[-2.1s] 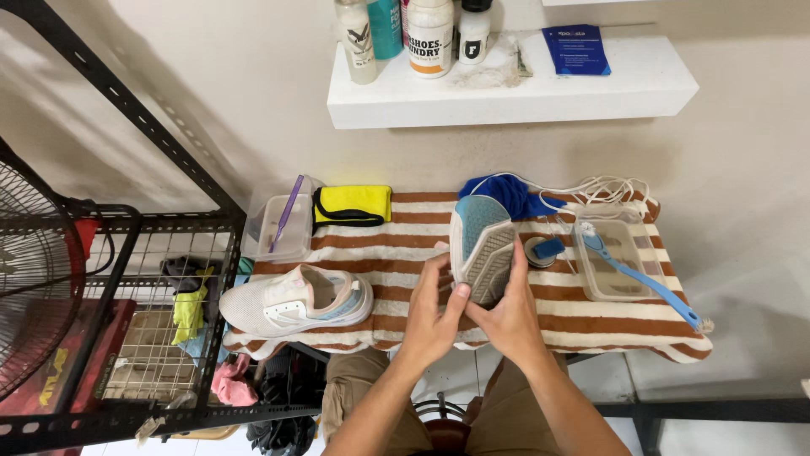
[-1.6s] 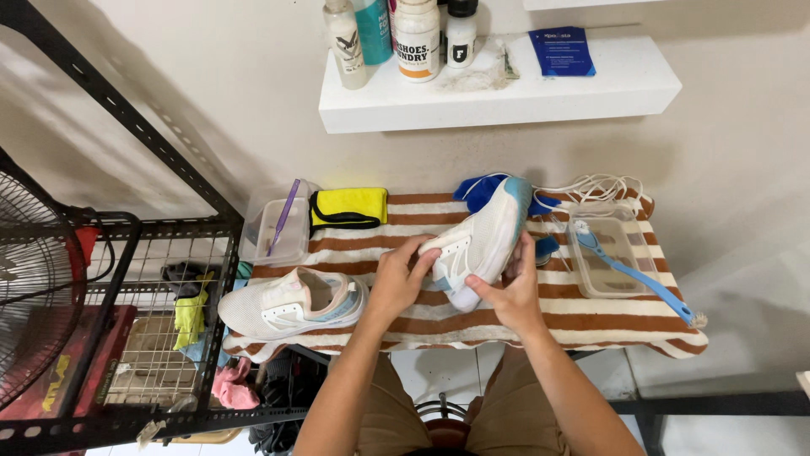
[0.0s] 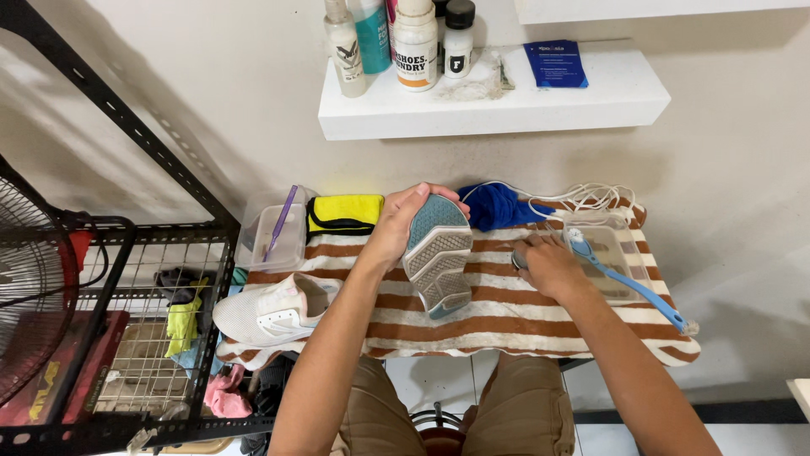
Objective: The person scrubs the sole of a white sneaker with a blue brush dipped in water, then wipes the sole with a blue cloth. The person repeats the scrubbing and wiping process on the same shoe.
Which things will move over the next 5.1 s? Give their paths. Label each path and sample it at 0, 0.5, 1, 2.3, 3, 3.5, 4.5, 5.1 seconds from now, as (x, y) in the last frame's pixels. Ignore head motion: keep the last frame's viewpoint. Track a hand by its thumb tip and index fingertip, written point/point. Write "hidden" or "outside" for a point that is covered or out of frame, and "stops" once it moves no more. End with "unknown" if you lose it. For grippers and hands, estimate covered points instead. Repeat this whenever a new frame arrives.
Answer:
long-handled blue scrub brush: (628, 281) (628, 281) (630, 283) (636, 273) (639, 279) (632, 279) (660, 270) (659, 288)
left hand: (432, 191)/(462, 203) (433, 187)/(463, 195) (432, 189)/(457, 194) (422, 189)/(446, 198) (420, 196)/(449, 198) (431, 200)/(458, 202) (435, 201)/(461, 204) (430, 197)/(456, 200)
right hand: (522, 278)/(516, 253) (521, 254)/(530, 236) (597, 267)/(595, 257) (606, 259)/(604, 275) (612, 273)/(594, 252) (613, 275)/(594, 259) (617, 267)/(602, 246) (628, 276)/(612, 248)

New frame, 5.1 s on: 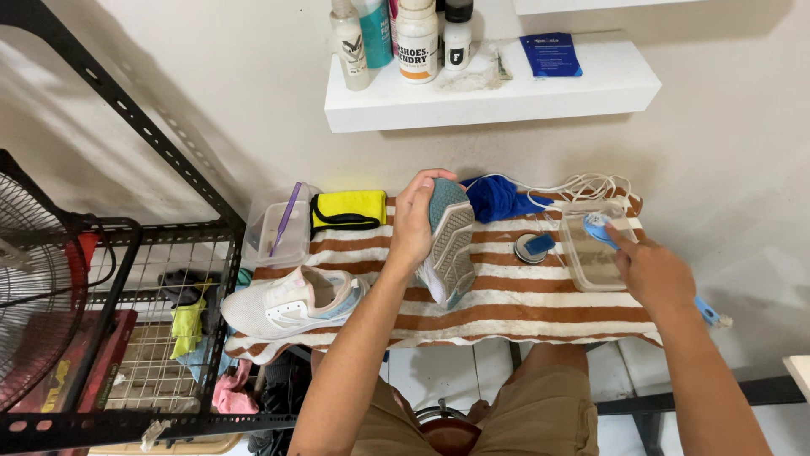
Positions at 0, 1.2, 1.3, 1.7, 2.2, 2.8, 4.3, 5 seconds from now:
white sneaker with teal and grey sole: (448, 243) (451, 229) (450, 229) (449, 229) (454, 229) (461, 232) (462, 233) (466, 237)
long-handled blue scrub brush: (654, 270) (642, 264) (640, 263) (642, 261) (659, 269) (643, 272) (514, 234) (533, 246)
left hand: (431, 185)/(456, 187) (420, 168)/(456, 176) (418, 169)/(456, 175) (423, 173)/(457, 177) (430, 174)/(463, 178) (443, 175)/(477, 180) (439, 170)/(473, 170) (430, 171)/(478, 173)
right hand: (625, 261)/(609, 234) (625, 254)/(615, 232) (622, 251)/(613, 224) (621, 248)/(610, 224) (626, 255)/(611, 236) (631, 259)/(621, 237) (490, 220)/(483, 186) (492, 243)/(478, 211)

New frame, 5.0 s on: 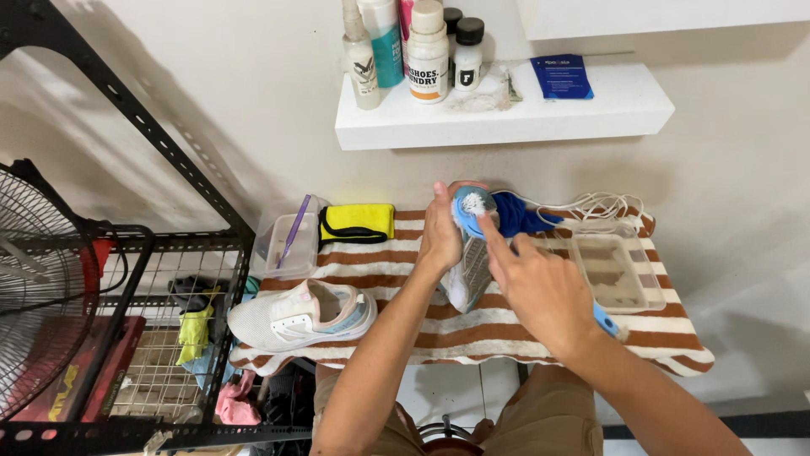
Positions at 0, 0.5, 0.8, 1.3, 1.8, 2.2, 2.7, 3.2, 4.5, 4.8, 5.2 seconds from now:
long-handled blue scrub brush: (538, 267) (584, 229) (587, 233) (570, 228) (575, 216) (508, 275) (500, 266) (501, 256) (511, 255) (514, 255) (513, 264)
left hand: (435, 189)/(483, 191) (455, 198)/(498, 201) (443, 196)/(493, 206) (447, 190)/(493, 200) (449, 193)/(494, 197) (428, 183)/(480, 185) (424, 179)/(472, 181) (426, 175)/(476, 179) (440, 182)/(476, 185) stops
right hand: (496, 263)/(483, 230) (512, 221)/(529, 230) (518, 233)/(531, 236) (518, 229)/(507, 197) (512, 210)/(513, 195) (493, 275)/(485, 220) (481, 253)/(482, 213) (481, 244)/(479, 204) (491, 236)/(496, 200) (496, 231)/(500, 198) (496, 246)/(499, 207)

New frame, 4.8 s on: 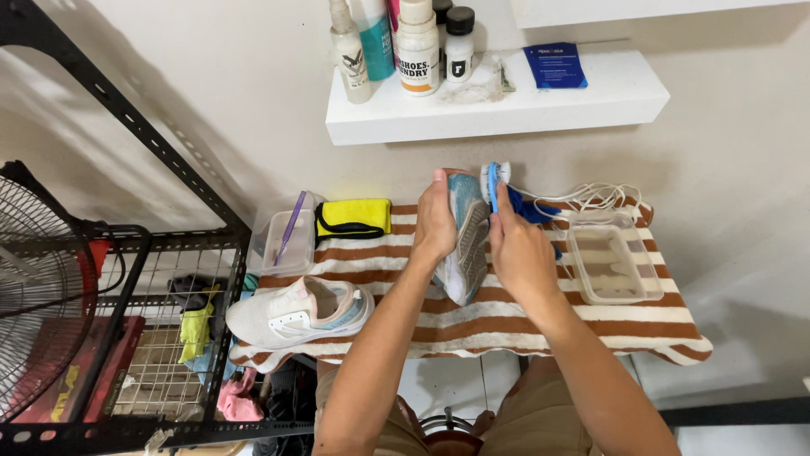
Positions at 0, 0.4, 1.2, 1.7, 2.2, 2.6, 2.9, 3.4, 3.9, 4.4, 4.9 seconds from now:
long-handled blue scrub brush: (513, 250) (511, 258) (517, 252) (528, 235) (517, 288) (516, 285) (523, 282) (528, 262) (519, 255) (501, 289) (524, 278)
left hand: (434, 178)/(474, 179) (439, 180)/(477, 183) (438, 181)/(479, 185) (447, 182)/(485, 191) (427, 174)/(483, 181) (427, 177)/(483, 185) (430, 176)/(487, 180) (437, 181)/(494, 186) (440, 180)/(488, 188) (418, 174)/(471, 180) (420, 171)/(470, 176)
right hand: (494, 226)/(498, 192) (495, 241)/(497, 201) (492, 237)/(493, 198) (501, 213)/(500, 174) (490, 272)/(481, 232) (485, 266)/(481, 228) (494, 274)/(482, 236) (496, 252)/(492, 215) (498, 240)/(507, 196) (479, 272)/(483, 232) (498, 274)/(488, 232)

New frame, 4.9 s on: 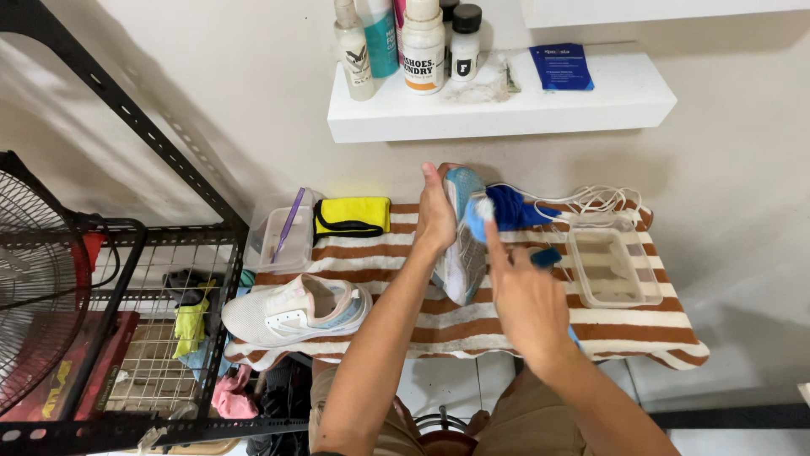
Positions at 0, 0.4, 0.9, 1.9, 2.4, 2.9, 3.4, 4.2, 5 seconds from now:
long-handled blue scrub brush: (525, 281) (546, 289) (551, 302) (563, 273) (567, 271) (531, 282) (489, 317) (500, 274) (504, 296)
left hand: (422, 171)/(472, 177) (429, 172)/(476, 177) (434, 172)/(481, 181) (462, 182)/(487, 184) (463, 184)/(490, 188) (449, 182)/(476, 184) (429, 180)/(456, 190) (441, 177)/(464, 183) (442, 180)/(470, 182)
right hand: (499, 277)/(490, 233) (504, 277)/(486, 237) (510, 290)/(492, 252) (526, 252)/(513, 224) (528, 250)/(519, 225) (505, 260)/(500, 228) (463, 306)/(473, 264) (482, 257)/(490, 222) (483, 271)/(490, 237)

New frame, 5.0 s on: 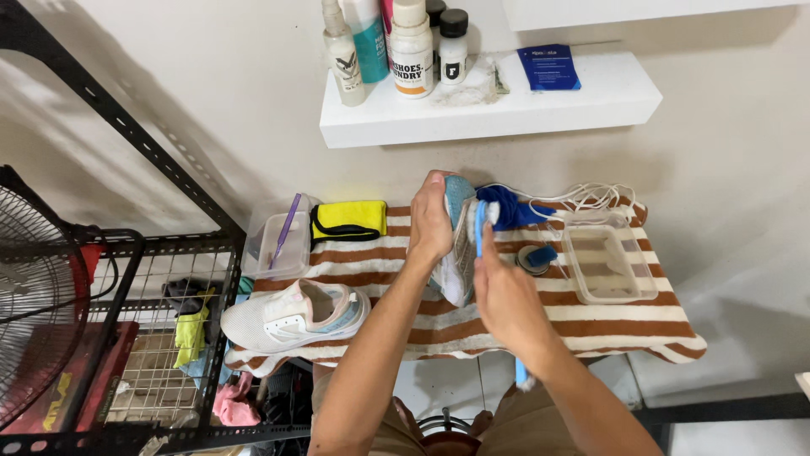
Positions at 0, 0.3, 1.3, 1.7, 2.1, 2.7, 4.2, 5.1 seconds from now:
long-handled blue scrub brush: (500, 296) (501, 292) (497, 288) (501, 266) (495, 291) (579, 265) (663, 288) (531, 242)
left hand: (435, 183)/(463, 184) (438, 183)/(464, 183) (429, 180)/(458, 179) (436, 180)/(465, 181) (435, 181)/(466, 182) (436, 173)/(469, 181) (450, 169)/(479, 188) (476, 159)/(487, 177)
right hand: (478, 272)/(485, 238) (483, 267)/(489, 235) (474, 267)/(479, 230) (488, 244)/(496, 213) (473, 268)/(480, 233) (550, 257)/(535, 219) (620, 261)/(631, 268) (482, 251)/(506, 248)

